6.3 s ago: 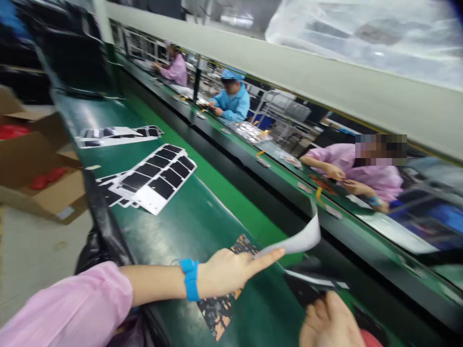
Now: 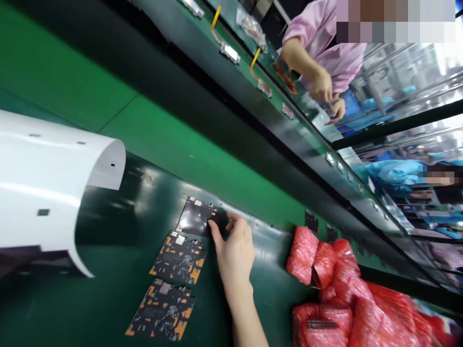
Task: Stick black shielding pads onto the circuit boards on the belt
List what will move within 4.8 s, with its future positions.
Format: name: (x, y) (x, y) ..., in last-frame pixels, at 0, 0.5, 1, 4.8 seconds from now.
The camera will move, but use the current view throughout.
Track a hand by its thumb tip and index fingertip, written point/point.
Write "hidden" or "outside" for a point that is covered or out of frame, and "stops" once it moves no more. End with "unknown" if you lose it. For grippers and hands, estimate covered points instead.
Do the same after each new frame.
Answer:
white backing strip: hidden (83, 187) (206, 254) hidden
black shielding pad: (199, 220) (233, 174) stops
black shielding pad: hidden (95, 236) (210, 294) (270, 291)
circuit board: (199, 217) (233, 174) stops
right hand: (217, 219)/(228, 216) (216, 207)/(235, 180) (229, 300)/(234, 256) (276, 295)/(280, 290)

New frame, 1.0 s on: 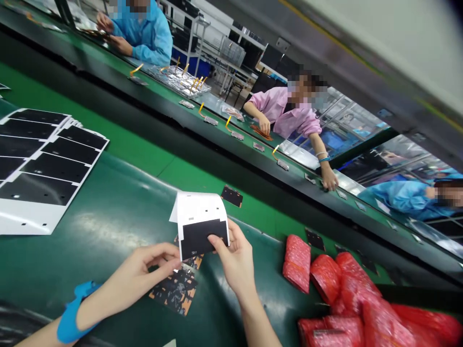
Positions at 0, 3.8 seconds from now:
black shielding pad: (203, 238) (259, 277)
left hand: (180, 259)/(180, 264) (119, 309)/(116, 311)
right hand: (212, 235)/(216, 218) (263, 277)/(265, 274)

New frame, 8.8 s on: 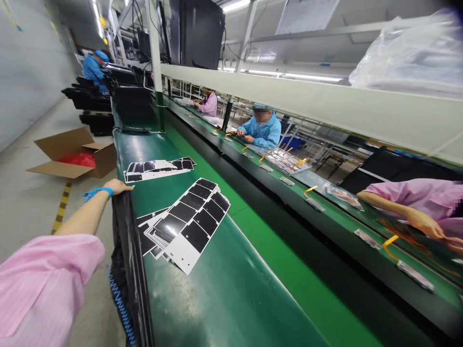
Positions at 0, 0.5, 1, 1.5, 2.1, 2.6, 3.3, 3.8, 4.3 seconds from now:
black trash bag: (129, 265) (132, 273) (137, 284) stops

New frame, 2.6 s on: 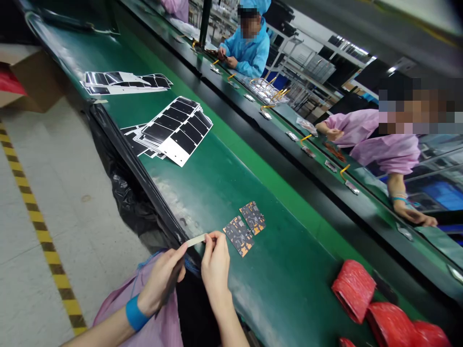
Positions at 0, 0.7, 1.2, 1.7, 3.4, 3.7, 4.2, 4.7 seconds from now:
black shielding pad: (172, 278) (185, 276) (216, 264) (253, 251) (335, 241) (317, 244) (279, 240) (268, 243)
circuit board: (253, 218) (253, 218) (253, 218) (253, 218) (253, 218) (265, 233) (275, 235) (268, 236)
strip of masking tape: (196, 240) (199, 237) (199, 237) hidden hidden hidden (217, 223) (217, 223)
right hand: (211, 237)/(207, 240) (213, 231)/(211, 231) (209, 254)/(200, 231) (277, 259)/(254, 237) (346, 262)/(346, 258) (333, 258)/(329, 260) (294, 243)/(291, 253) (283, 245)/(281, 255)

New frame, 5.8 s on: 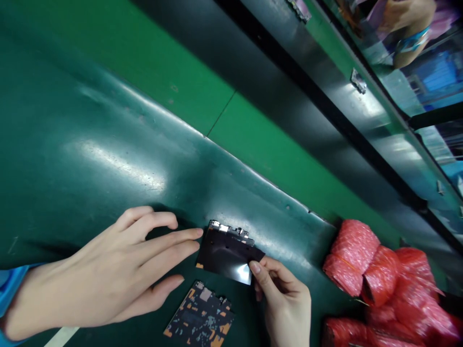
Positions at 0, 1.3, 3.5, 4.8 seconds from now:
left hand: (173, 265)/(199, 246) (169, 276)/(197, 257) outside unknown

